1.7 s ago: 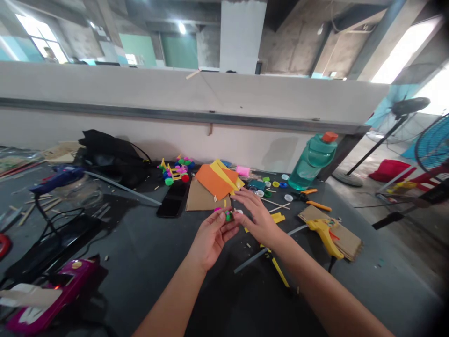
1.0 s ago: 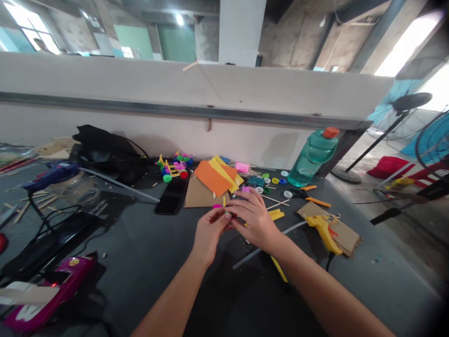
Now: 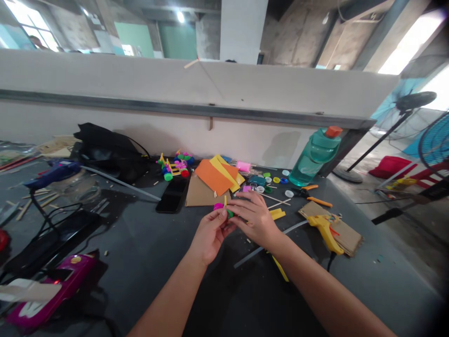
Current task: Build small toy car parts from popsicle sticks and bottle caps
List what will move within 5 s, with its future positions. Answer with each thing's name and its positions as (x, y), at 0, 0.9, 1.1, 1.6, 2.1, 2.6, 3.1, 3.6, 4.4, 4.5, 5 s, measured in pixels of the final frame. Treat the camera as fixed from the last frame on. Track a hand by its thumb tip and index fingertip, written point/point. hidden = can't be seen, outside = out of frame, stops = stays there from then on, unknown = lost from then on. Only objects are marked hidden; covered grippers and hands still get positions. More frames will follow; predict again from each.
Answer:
small green clay ball: (230, 214) (232, 213) (234, 216) (228, 213) hidden hidden hidden (223, 216) (214, 228) hidden hidden
left hand: (228, 211)/(229, 212) (231, 212)/(233, 213) (232, 212)/(236, 215) (220, 204)/(231, 209) (206, 204)/(231, 197) (194, 204)/(220, 193) (207, 205)/(227, 195) (214, 206)/(231, 197) (206, 205)/(224, 197) (200, 204)/(219, 194) (216, 207)/(233, 197)
right hand: (232, 217)/(224, 208) (232, 216)/(228, 208) (231, 218)/(223, 210) (233, 219)/(219, 211) (204, 264)/(212, 209) (199, 290)/(202, 224) (201, 280)/(206, 218) (210, 250)/(218, 204) (216, 243)/(207, 220) (203, 268)/(199, 229) (204, 264)/(212, 209)

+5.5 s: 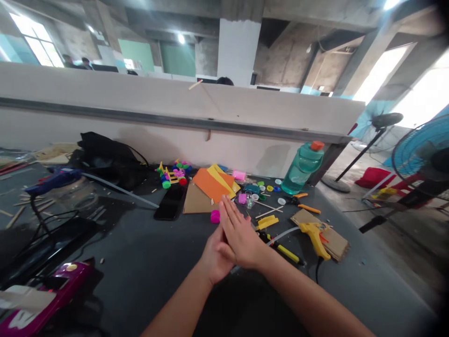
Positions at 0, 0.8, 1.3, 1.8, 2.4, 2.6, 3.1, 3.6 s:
small green clay ball: hidden hidden (209, 232) (220, 225) hidden hidden hidden hidden
left hand: (222, 217)/(235, 206) (214, 212)/(231, 205) (201, 210)/(216, 200) (206, 210)/(223, 204) (229, 220)/(230, 221) (218, 216)/(225, 210) (205, 212)/(227, 203) (224, 218)/(235, 209)
right hand: (208, 255)/(217, 209) (206, 259)/(214, 212) (202, 277)/(203, 223) (223, 229)/(214, 215) (231, 228)/(216, 212) (226, 233)/(212, 216) (201, 279)/(204, 223) (204, 267)/(208, 218)

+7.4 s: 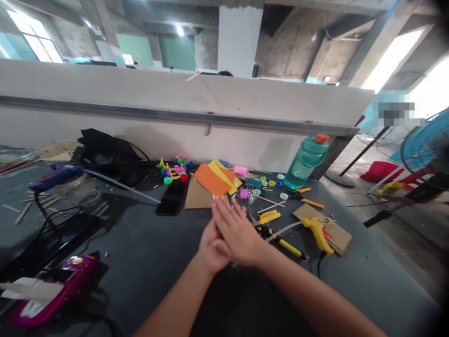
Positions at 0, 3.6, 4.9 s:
right hand: (209, 247)/(212, 208) (206, 255)/(205, 216) unknown

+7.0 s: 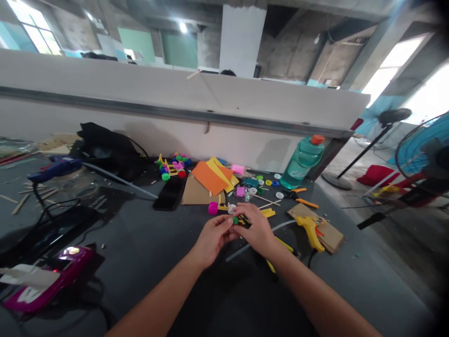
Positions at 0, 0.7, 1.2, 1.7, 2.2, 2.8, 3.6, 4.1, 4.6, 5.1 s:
left hand: (234, 218)/(236, 218) (228, 219)/(231, 219) (229, 222)/(232, 220) (230, 222)/(232, 226) (228, 220)/(232, 226) (229, 221)/(231, 227) (227, 219)/(231, 227) (232, 222)/(234, 230) stops
right hand: (232, 223)/(233, 215) (230, 225)/(225, 216) (230, 227)/(226, 216) (229, 227)/(225, 218) stops

